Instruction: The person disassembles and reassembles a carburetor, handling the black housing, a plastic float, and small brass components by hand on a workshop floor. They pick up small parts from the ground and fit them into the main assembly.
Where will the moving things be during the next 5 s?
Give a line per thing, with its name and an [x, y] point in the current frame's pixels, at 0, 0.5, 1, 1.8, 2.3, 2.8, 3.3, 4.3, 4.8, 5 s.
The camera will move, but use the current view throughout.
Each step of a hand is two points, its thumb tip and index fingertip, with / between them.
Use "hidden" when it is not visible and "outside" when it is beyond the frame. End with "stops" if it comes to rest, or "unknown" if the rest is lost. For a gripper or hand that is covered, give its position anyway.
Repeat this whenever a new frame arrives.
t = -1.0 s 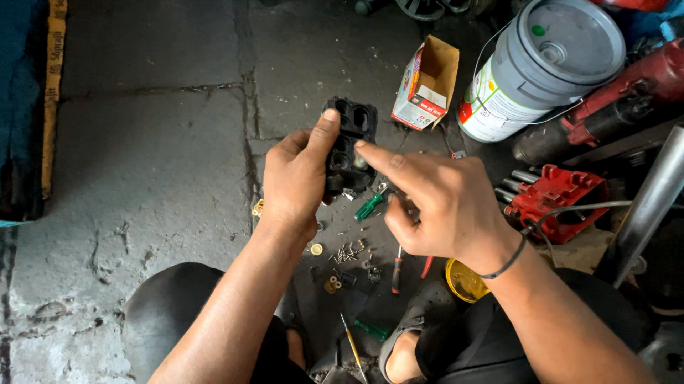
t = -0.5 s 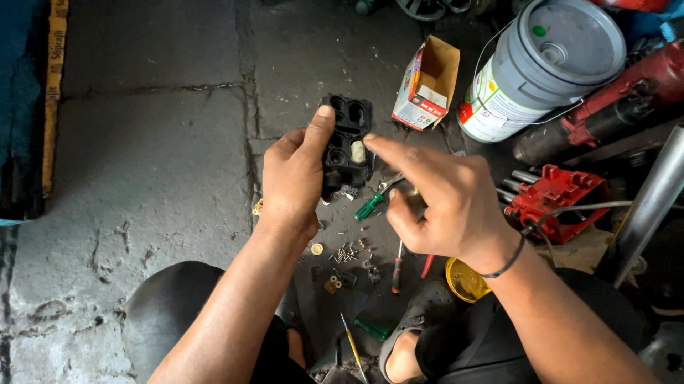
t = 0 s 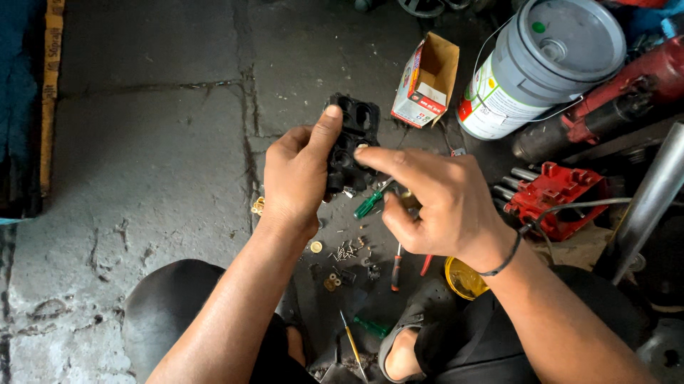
black carburetor housing: [349, 144] [340, 139] [337, 125] [340, 130] [348, 138] [358, 145] [357, 147] [368, 154] [371, 149] [370, 148]
yellowish plastic float piece with two rings: [409, 198] [417, 195] [424, 193] [411, 162] [403, 160] [405, 153] [395, 158] [382, 172] stops
left hand: [331, 111]/[340, 138] [316, 108]/[335, 126] [313, 110]/[324, 130] [320, 122]/[329, 137] [333, 127]/[337, 136] [344, 132]/[347, 143] [346, 131]/[347, 142] [355, 138]/[359, 151] [357, 137]/[359, 139] [357, 140]/[357, 141]
right hand: [392, 191]/[363, 149] [383, 196]/[362, 141] [396, 185]/[383, 143] [420, 169]/[415, 120] [413, 161]/[431, 99] [416, 154]/[423, 104] [419, 162]/[428, 102] [401, 160]/[408, 110] [390, 166]/[415, 109] [392, 164]/[404, 119]

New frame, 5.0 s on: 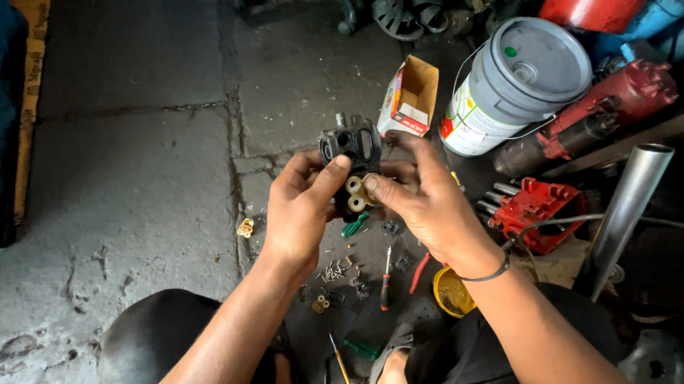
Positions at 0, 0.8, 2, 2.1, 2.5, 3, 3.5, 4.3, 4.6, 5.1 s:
black carburetor housing: [353, 166] [350, 158] [349, 140] [349, 140] [334, 150] [338, 145] [334, 150] [333, 141] [335, 140] [343, 143]
yellowish plastic float piece with two rings: [362, 192] [363, 189] [376, 162] [375, 163] [360, 177] [355, 174] [350, 178] [351, 176] [353, 175] [365, 176]
left hand: [339, 160]/[340, 160] [356, 177]/[344, 150] [358, 178]/[329, 154] [359, 180]/[327, 152] [362, 181]/[327, 146] [357, 175]/[308, 123] [354, 177]/[321, 133] [334, 151]/[325, 128] [341, 160]/[336, 127] [357, 162]/[349, 135]
right hand: [374, 181]/[385, 137] [372, 192]/[385, 131] [387, 173]/[439, 115] [386, 174]/[435, 118] [374, 192]/[415, 117] [368, 194]/[383, 133] [367, 196]/[385, 137] [356, 194]/[393, 122] [359, 188]/[403, 118] [370, 191]/[410, 123]

